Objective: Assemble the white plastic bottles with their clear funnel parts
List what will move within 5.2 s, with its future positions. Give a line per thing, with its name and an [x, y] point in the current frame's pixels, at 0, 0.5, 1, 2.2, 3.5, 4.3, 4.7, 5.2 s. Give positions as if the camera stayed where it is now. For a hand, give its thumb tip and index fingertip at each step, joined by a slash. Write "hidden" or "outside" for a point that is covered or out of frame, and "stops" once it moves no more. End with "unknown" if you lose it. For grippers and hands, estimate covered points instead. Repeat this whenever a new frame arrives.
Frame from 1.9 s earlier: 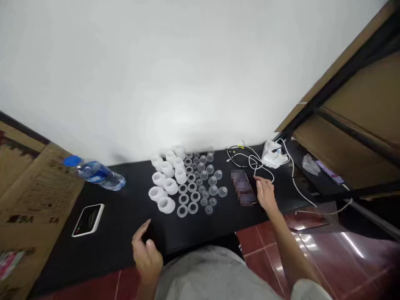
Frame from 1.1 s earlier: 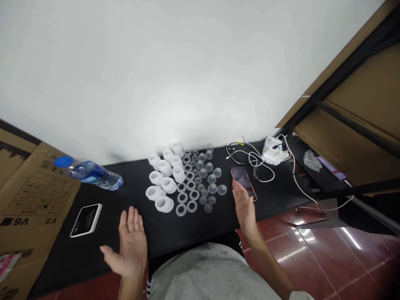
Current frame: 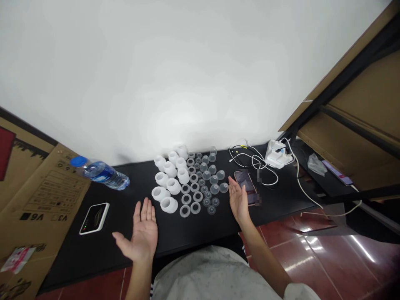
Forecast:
left hand: [114, 233]/[141, 201] [116, 232]/[141, 201] [117, 232]/[141, 201] [114, 234]/[140, 202] [118, 227]/[144, 202] [117, 230]/[142, 205] [170, 227]/[174, 221] [195, 219]/[200, 209]
right hand: [244, 185]/[230, 178] [241, 184]/[229, 178] [242, 179]/[237, 169] [244, 185]/[238, 181] [242, 184]/[230, 178] [245, 184]/[228, 178] [241, 186]/[228, 179] [219, 205]/[218, 199]

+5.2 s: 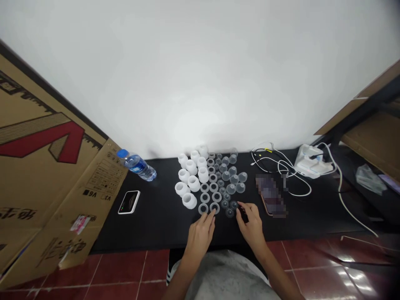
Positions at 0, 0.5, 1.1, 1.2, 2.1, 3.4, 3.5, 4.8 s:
translucent screw ring: [214, 208] [216, 212] [213, 211] [213, 211] [212, 211] [212, 212] [214, 214] [224, 217]
clear funnel tip: [234, 205] [235, 203] [224, 210] [220, 211] [214, 211] [210, 213] [212, 215] [218, 214]
left hand: [213, 219]/[218, 209] [215, 219]/[220, 216] [210, 217]/[213, 216] [211, 217]/[213, 216] [211, 218]/[211, 207] [211, 219]/[210, 207] [214, 222]/[211, 211] [196, 215]/[193, 210]
right hand: [238, 209]/[237, 203] [236, 207]/[236, 201] [227, 213]/[222, 207] [222, 214]/[218, 208] [217, 229]/[212, 206] [216, 232]/[212, 202] [218, 231]/[213, 204] [223, 222]/[216, 207]

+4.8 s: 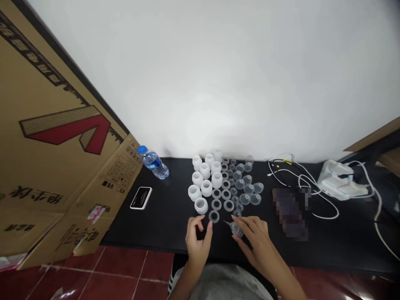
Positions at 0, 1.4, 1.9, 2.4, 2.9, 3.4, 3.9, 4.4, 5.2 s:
white plastic bottle: [201, 206] [207, 222] [207, 222] [208, 225] [207, 223] [207, 224] [206, 228] [207, 227] [211, 229]
translucent screw ring: [237, 229] [223, 219] [225, 222] [226, 225] [225, 223] [225, 224] [225, 228] [225, 227] [229, 227]
left hand: [208, 223]/[205, 217] [208, 226]/[203, 211] [207, 225]/[206, 213] [208, 226]/[207, 216] [208, 225]/[206, 213] [207, 228]/[206, 213] [205, 228]/[206, 221] [206, 226]/[207, 220] [213, 238]/[209, 221]
right hand: [236, 236]/[230, 217] [230, 222]/[228, 216] [232, 226]/[231, 223] [234, 227]/[230, 224] [233, 226]/[232, 226] [233, 221]/[236, 232] [233, 229]/[230, 228] [233, 230]/[231, 229] [236, 221]/[245, 237]

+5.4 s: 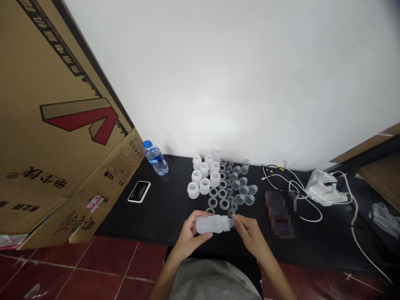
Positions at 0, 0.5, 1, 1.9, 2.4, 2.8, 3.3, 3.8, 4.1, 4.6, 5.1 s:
white plastic bottle: [209, 224] [207, 227] [208, 236] [204, 222] [195, 219] [194, 217] [195, 221] [198, 224] [197, 223] [196, 225] [203, 228]
translucent screw ring: [226, 223] [224, 227] [222, 232] [211, 211] [209, 213] [208, 212] [210, 216] [214, 219] [212, 221] [211, 221] [213, 226]
clear funnel tip: [232, 223] [231, 226] [224, 217] [213, 205] [215, 211] [214, 210] [216, 214] [220, 216] [218, 220] [217, 220] [218, 226]
clear dome cap: [239, 198] [239, 198] [239, 198] [239, 198] [241, 199] [240, 202] [227, 209] [221, 216] [220, 220] [218, 220] [219, 225]
left hand: [212, 233]/[208, 218] [207, 233]/[205, 221] [212, 250]/[212, 227] [207, 228]/[202, 214] [196, 219]/[193, 214] [195, 217]/[192, 212] [197, 221]/[195, 215] [202, 229]/[198, 219] [200, 226]/[197, 217] [200, 227]/[198, 219] [195, 237]/[200, 226]
right hand: [233, 216]/[241, 232] [223, 233]/[221, 220] [217, 243]/[215, 226] [238, 212]/[230, 206] [240, 200]/[242, 194] [246, 205]/[248, 200] [233, 215]/[234, 206] [225, 220]/[225, 212] [222, 224]/[225, 223] [218, 223]/[222, 225] [216, 230]/[220, 232]

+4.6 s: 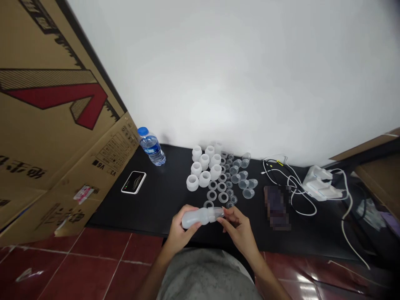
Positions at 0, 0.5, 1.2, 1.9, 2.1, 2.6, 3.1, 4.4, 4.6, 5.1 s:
white plastic bottle: [195, 218] [203, 222] [187, 196] stops
translucent screw ring: [211, 215] [213, 221] [186, 194] stops
clear dome cap: [218, 214] [221, 220] [185, 192] stops
translucent screw ring: [208, 205] [208, 205] [208, 205] [212, 208] [215, 209] [213, 209] [216, 211] [217, 210] [217, 209] [215, 206]
clear funnel tip: [234, 216] [234, 216] [234, 216] [225, 217] [226, 214] [222, 222] [221, 214] [218, 211] [217, 211] [216, 208]
left hand: [199, 221]/[198, 212] [194, 230]/[200, 220] [192, 200]/[181, 191] [213, 212]/[216, 209] [216, 212]/[217, 211] [209, 206]/[212, 203] [214, 209]/[217, 205] [217, 215]/[219, 207] [216, 214]/[219, 208] [215, 212]/[217, 207]
right hand: [218, 217]/[222, 218] [217, 225]/[220, 226] [239, 224]/[241, 212] [230, 220]/[227, 216] [231, 218]/[228, 211] [224, 211]/[224, 216] [222, 212]/[222, 211] [219, 210]/[218, 209] [219, 210]/[218, 209] [218, 209]/[216, 206]

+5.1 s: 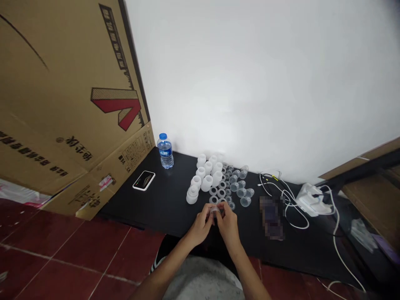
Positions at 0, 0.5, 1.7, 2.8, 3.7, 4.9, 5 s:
translucent screw ring: [214, 209] [214, 207] [211, 208] [217, 215] [220, 215] [217, 213] [215, 214]
right hand: [218, 211]/[216, 208] [217, 207]/[214, 205] [217, 211]/[212, 206] [223, 221]/[218, 210] [223, 211]/[221, 216] [221, 217]/[218, 211] [218, 219]/[216, 210]

